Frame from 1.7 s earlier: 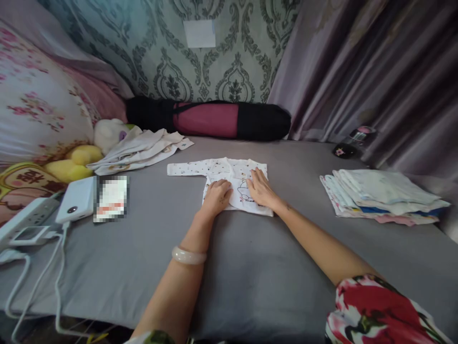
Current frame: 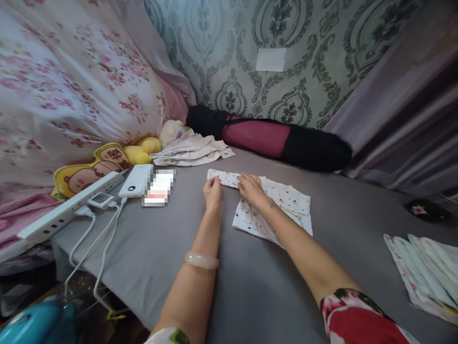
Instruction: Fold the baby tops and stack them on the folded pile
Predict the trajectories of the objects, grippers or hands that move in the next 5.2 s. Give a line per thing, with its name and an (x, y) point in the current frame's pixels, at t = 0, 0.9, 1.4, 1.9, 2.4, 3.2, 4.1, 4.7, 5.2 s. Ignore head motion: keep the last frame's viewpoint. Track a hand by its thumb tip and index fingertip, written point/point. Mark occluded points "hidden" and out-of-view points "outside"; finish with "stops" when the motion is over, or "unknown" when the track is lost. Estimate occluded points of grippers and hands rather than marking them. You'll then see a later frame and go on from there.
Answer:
left hand: (217, 177)/(219, 178) (199, 172)/(214, 172) (201, 169)/(211, 168) (212, 154)/(229, 154) (256, 160)/(267, 161) (251, 185)/(256, 175) (265, 188)/(268, 182) (271, 193)/(265, 183) (265, 193)/(261, 183)
right hand: (240, 184)/(236, 179) (222, 185)/(215, 180) (247, 183)/(248, 180) (243, 186)/(245, 177) (268, 177)/(264, 176) (286, 193)/(284, 189) (291, 194)/(288, 189) (276, 196)/(274, 189) (288, 196)/(292, 190)

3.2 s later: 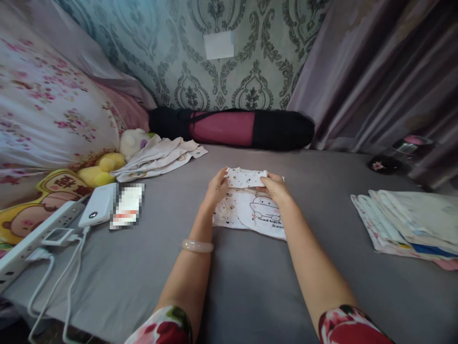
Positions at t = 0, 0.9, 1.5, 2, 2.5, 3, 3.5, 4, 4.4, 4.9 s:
white dotted baby top: (248, 201) (252, 199) (252, 202) (250, 201) (250, 201) (250, 201) (252, 202) (252, 201) (252, 198) (254, 218)
left hand: (225, 179)/(228, 169) (238, 179)/(241, 172) (246, 182)/(241, 174) (241, 183)/(237, 174) (237, 185)/(229, 173) (231, 229)/(225, 197) (221, 229)/(224, 224) (224, 220)/(224, 219) (214, 216)/(229, 212) (210, 243)/(230, 242)
right hand: (260, 179)/(257, 175) (263, 179)/(262, 175) (251, 184)/(249, 177) (262, 182)/(266, 175) (258, 188)/(264, 176) (251, 235)/(249, 214) (288, 243)/(277, 237) (288, 236)/(273, 225) (285, 226)/(274, 226) (304, 256)/(284, 253)

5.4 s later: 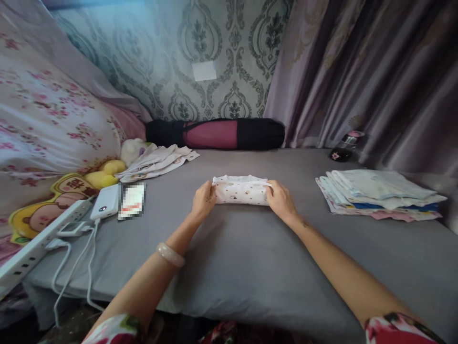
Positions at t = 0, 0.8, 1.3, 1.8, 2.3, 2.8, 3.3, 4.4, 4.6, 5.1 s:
left hand: (213, 187)/(215, 191) (217, 179)/(216, 180) (216, 176)/(211, 175) (237, 184)/(235, 181) (235, 184)/(233, 179) (235, 185)/(230, 179) (229, 184)/(222, 179) unknown
right hand: (268, 187)/(265, 184) (263, 178)/(266, 178) (264, 176)/(268, 178) (239, 186)/(237, 180) (240, 186)/(238, 179) (241, 186)/(242, 179) (250, 183)/(258, 177) (239, 186)/(241, 180) (238, 183)/(240, 179) (226, 186)/(229, 178)

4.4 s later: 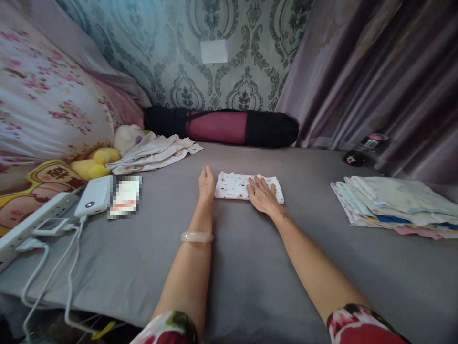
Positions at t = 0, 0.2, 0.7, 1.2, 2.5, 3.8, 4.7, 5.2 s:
right hand: (248, 186)/(250, 179) (248, 184)/(249, 179) (233, 186)/(237, 176) (222, 182)/(224, 173) (226, 184)/(226, 176) (248, 183)/(249, 177) (261, 184)/(268, 178) (267, 183)/(267, 182)

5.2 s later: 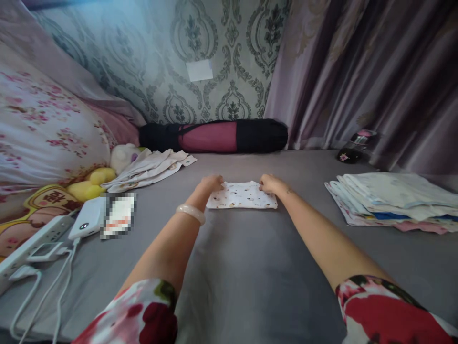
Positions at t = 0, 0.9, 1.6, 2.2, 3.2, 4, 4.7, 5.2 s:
white dotted baby top: (242, 195) (241, 195) (243, 175) (243, 189) (243, 194) stops
left hand: (225, 187)/(225, 186) (223, 188)/(223, 183) (218, 168)/(219, 167) (213, 190)/(222, 188) (236, 190)/(238, 181) (238, 190)/(236, 181) (238, 192)/(232, 183) (233, 191)/(226, 184)
right hand: (260, 189)/(260, 187) (261, 191)/(261, 184) (268, 170)/(264, 167) (274, 190)/(265, 190) (243, 192)/(240, 182) (245, 193)/(244, 182) (246, 193)/(248, 184) (249, 193)/(255, 185)

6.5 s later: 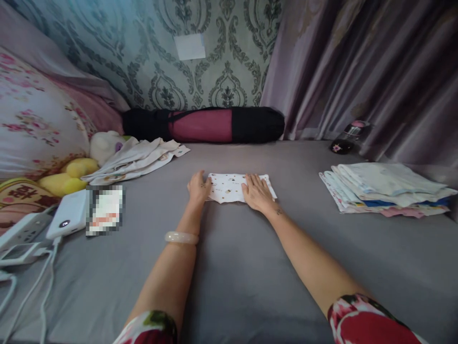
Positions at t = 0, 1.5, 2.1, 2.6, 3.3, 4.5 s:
left hand: (208, 178)/(206, 171) (188, 174)/(187, 172) (188, 174)/(187, 172) (189, 174)/(187, 172) (189, 174)/(188, 173) (204, 176)/(201, 175)
right hand: (244, 185)/(247, 175) (213, 184)/(216, 174) (207, 182)/(210, 172) (202, 184)/(208, 174) (220, 183)/(223, 175) (241, 184)/(247, 175)

